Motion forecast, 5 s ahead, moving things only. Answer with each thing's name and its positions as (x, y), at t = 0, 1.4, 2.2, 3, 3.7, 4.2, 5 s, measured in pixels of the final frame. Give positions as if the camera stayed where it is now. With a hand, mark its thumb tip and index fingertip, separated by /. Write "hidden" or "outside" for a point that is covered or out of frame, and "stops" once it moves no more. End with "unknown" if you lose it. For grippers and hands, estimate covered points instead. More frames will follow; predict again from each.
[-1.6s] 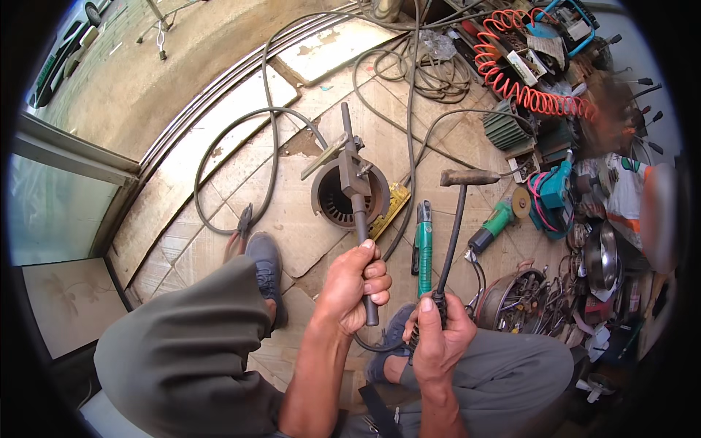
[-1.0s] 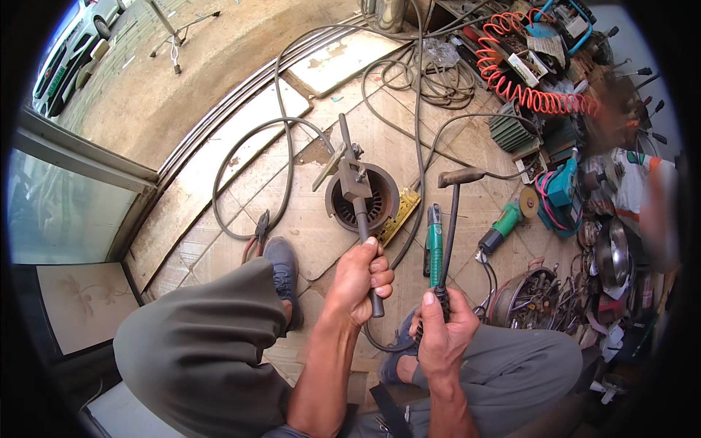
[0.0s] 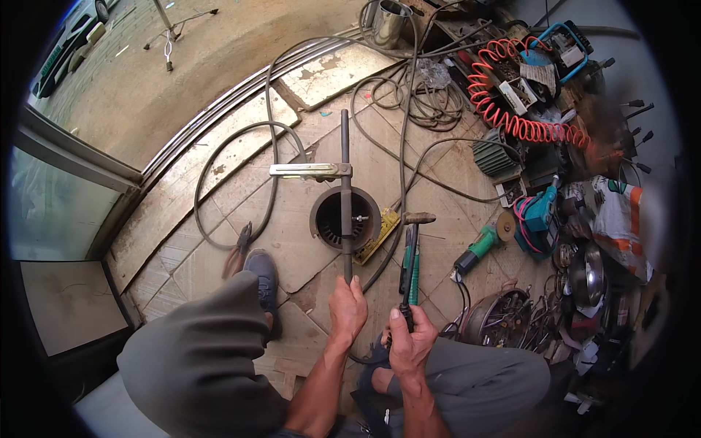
metal tap wrench with ground clamp attached: (346, 208) (349, 219) (349, 218) (341, 206) (335, 203) (278, 216) (283, 212)
chipping hammer with spring handle: (411, 268) (380, 265) (382, 264) (400, 266) (399, 260) (407, 261) (408, 261)
left hand: (354, 277)/(351, 285) (356, 285)/(352, 292) (356, 284)/(353, 292) (345, 275)/(340, 291) (320, 266)/(316, 280) (261, 280)/(257, 292) (265, 248)/(263, 259)
right hand: (394, 311)/(391, 315) (371, 308)/(375, 308) (372, 308)/(376, 306) (387, 301)/(383, 314) (385, 299)/(379, 312) (388, 305)/(380, 316) (392, 302)/(384, 315)

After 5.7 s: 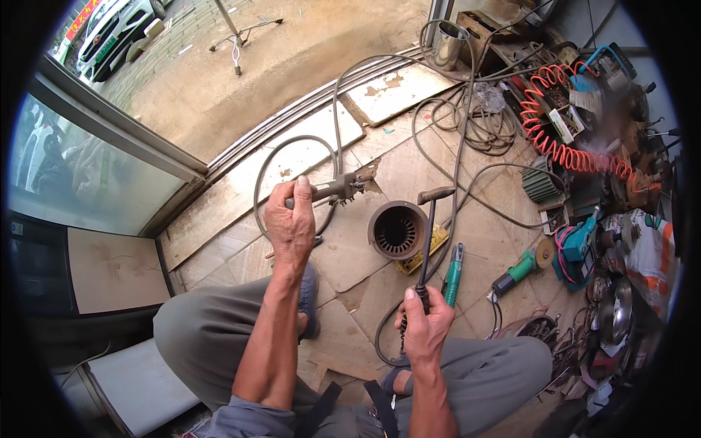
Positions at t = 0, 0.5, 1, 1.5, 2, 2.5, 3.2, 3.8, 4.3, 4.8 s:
metal tap wrench with ground clamp attached: (338, 188) (328, 142) hidden hidden hidden hidden hidden (339, 161) (351, 217) (347, 208)
chipping hammer with spring handle: (427, 246) (401, 218) (388, 189) (387, 186) (388, 185) (389, 184) (390, 184) (419, 245) (435, 286) (425, 286)
left hand: (303, 180)/(310, 192) (276, 114)/(311, 151) (306, 71)/(330, 110) (312, 71)/(334, 107) (312, 72)/(332, 109) (315, 72)/(334, 108) (316, 73)/(334, 109) (296, 150)/(320, 155) (336, 260)/(344, 268) (347, 278)/(345, 292)
right hand: (411, 290)/(407, 297) (383, 259)/(387, 263) (379, 228)/(384, 230) (379, 223)/(385, 226) (380, 223)/(384, 226) (380, 222)/(384, 225) (381, 221)/(386, 225) (405, 286)/(406, 292) (415, 325)/(416, 329) (407, 324)/(408, 328)

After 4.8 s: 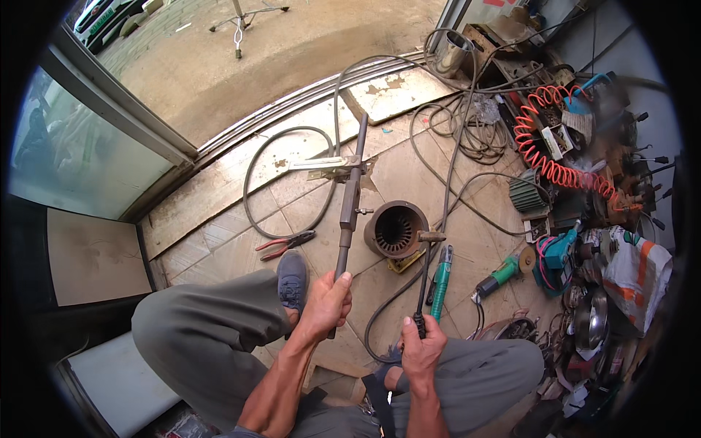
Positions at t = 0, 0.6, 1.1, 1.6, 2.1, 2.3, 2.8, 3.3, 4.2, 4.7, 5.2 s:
metal tap wrench with ground clamp attached: (350, 203) (367, 204) (359, 208) (315, 216) (294, 233) (297, 236) (300, 227) (264, 228) (254, 235) (272, 222) (299, 208)
chipping hammer with spring handle: (423, 283) (437, 286) (431, 290) (427, 289) (418, 291) (417, 292) (421, 296) (457, 299) (456, 283) (456, 287) (401, 300)
left hand: (348, 274)/(345, 288) (349, 320)/(355, 326) (350, 319)/(355, 326) (311, 322)/(326, 351) (295, 322)/(297, 348) (300, 322)/(304, 348) (352, 327)/(365, 344) (373, 335)/(377, 330) (378, 320)/(377, 317) (382, 315)/(378, 314) (340, 284)/(337, 304)
right hand: (406, 319)/(406, 324) (414, 329)/(414, 333) (410, 334)/(410, 335) (408, 332)/(408, 337) (401, 334)/(403, 337) (401, 335)/(403, 337) (402, 339)/(402, 343) (391, 363)/(415, 349) (401, 344)/(421, 327) (402, 347)/(417, 331) (361, 347)/(370, 343)

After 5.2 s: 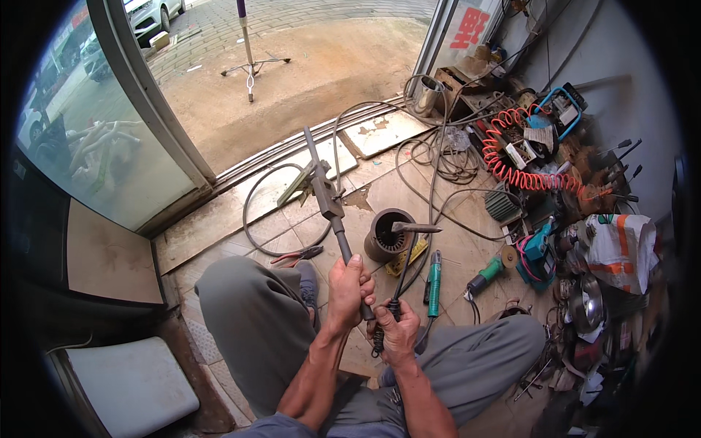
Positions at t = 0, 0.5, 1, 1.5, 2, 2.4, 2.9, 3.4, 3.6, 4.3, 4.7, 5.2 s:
metal tap wrench with ground clamp attached: (328, 197) (345, 225) (354, 231) (355, 230) (355, 235) (353, 247) (352, 251) (345, 241) (349, 236) (351, 251) hidden hidden
chipping hammer with spring handle: (403, 274) (378, 314) (360, 313) stops
green welding electrode holder: (434, 283) (434, 283) (434, 283) (433, 278) (450, 265) (468, 258) (423, 300) (387, 287) (381, 284) (379, 291) (371, 290) (369, 288)
left hand: (357, 253)/(356, 270) (355, 262)/(351, 271) (358, 268)/(357, 273) (365, 263)/(371, 268) (347, 248)/(358, 251) (374, 248)/(361, 256) (363, 220)/(356, 238) (338, 189)/(343, 222) (344, 187)/(346, 218) (333, 193)/(343, 229) (332, 184)/(341, 218) (331, 184)/(340, 216)
right hand: (376, 310)/(383, 309) (375, 331)/(384, 335) (372, 321)/(383, 322) (425, 307)/(440, 304) (437, 284)/(444, 288) (447, 285)/(450, 286) (398, 323)/(399, 316) (375, 315)/(377, 308) (372, 311)/(375, 304) (367, 316)/(372, 311) (366, 316)/(367, 310) (363, 313)/(365, 309)

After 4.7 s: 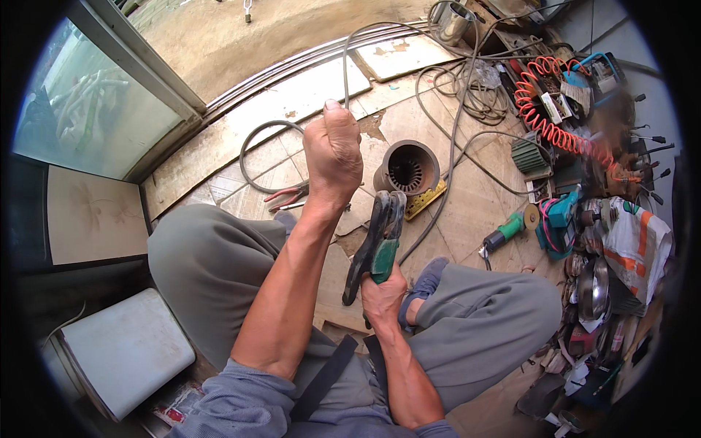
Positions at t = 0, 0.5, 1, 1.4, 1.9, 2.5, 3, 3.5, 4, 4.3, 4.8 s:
green welding electrode holder: (380, 245) (377, 239) (376, 240) (376, 240) (399, 235) (404, 202) (406, 206) (364, 242) stops
right hand: (371, 272)/(373, 265) (367, 268)/(371, 263) (363, 266)/(370, 263) (364, 267)/(371, 263) (378, 259)/(385, 257) (392, 232)/(398, 233) (398, 237)/(403, 236) (362, 269)/(367, 265) stops

